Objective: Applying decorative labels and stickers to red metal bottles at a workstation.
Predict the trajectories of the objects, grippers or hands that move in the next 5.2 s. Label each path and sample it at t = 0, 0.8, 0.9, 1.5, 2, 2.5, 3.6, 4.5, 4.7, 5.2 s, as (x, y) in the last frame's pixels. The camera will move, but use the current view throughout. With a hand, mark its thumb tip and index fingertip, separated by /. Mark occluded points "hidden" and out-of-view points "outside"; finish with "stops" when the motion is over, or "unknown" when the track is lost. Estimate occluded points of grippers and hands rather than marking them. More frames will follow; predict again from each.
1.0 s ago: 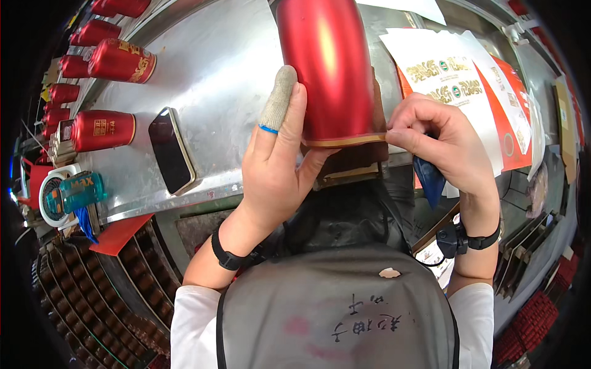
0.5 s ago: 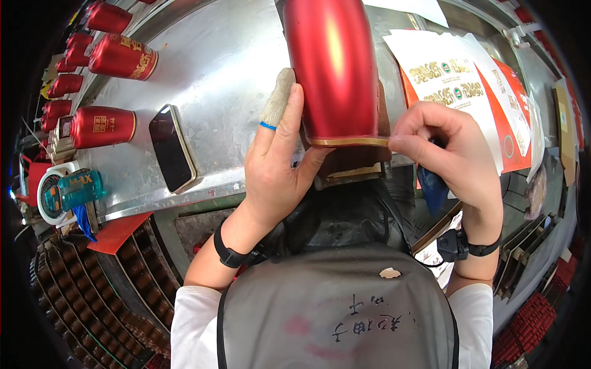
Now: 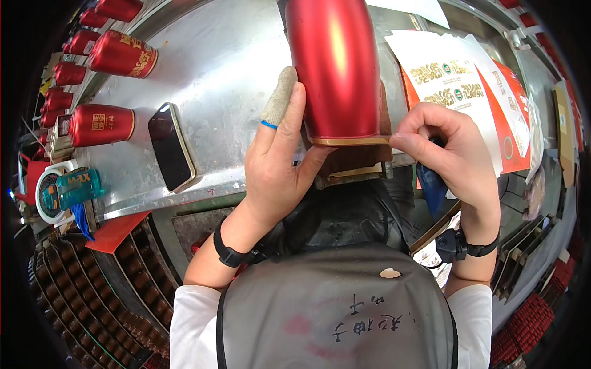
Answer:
thin gold decal strip: (350, 141) (354, 141) (362, 138) (354, 139) (344, 141) (343, 140) (351, 139) (351, 138) (351, 138) (342, 141)
blue plastic squeegee: (431, 186) (415, 175) (413, 173) (426, 187) (416, 184) (415, 179) (409, 177) stops
left hand: (328, 141)/(300, 84) (323, 170)/(340, 158) (330, 166)/(352, 155) (343, 140)/(347, 90) (339, 143)/(329, 90) (333, 149)/(288, 87) (346, 133)/(290, 73) unknown
right hand: (397, 142)/(403, 145) (376, 132)/(383, 137) (376, 134)/(381, 137) (387, 138)/(388, 141) (375, 135)/(379, 141) (379, 126)/(381, 130) (369, 126)/(384, 133) unknown

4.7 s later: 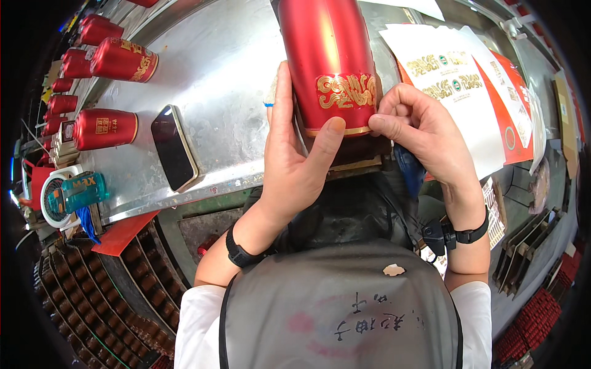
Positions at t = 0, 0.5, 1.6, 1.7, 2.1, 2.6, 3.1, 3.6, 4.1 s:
thin gold decal strip: (351, 131) (342, 134) (353, 131) (355, 132) (380, 127) (346, 134) stops
blue plastic squeegee: (410, 169) (411, 170) (422, 160) (431, 154) (440, 113) (407, 149) (407, 149) (404, 143) (392, 145)
left hand: (340, 123)/(289, 67) (308, 174)/(305, 136) (320, 169)/(339, 143) (317, 170)/(336, 146) (341, 159)/(375, 148) (343, 134)/(305, 58) (340, 131)/(314, 55) (340, 126)/(323, 45) (350, 125)/(330, 42)
right hand: (368, 120)/(383, 126) (371, 124)/(386, 128) (396, 106)/(392, 116) (415, 95)/(402, 109) (437, 109)/(439, 80) (398, 143)/(410, 132) (397, 143)/(408, 133) (394, 138)/(398, 119) (389, 135)/(392, 116)

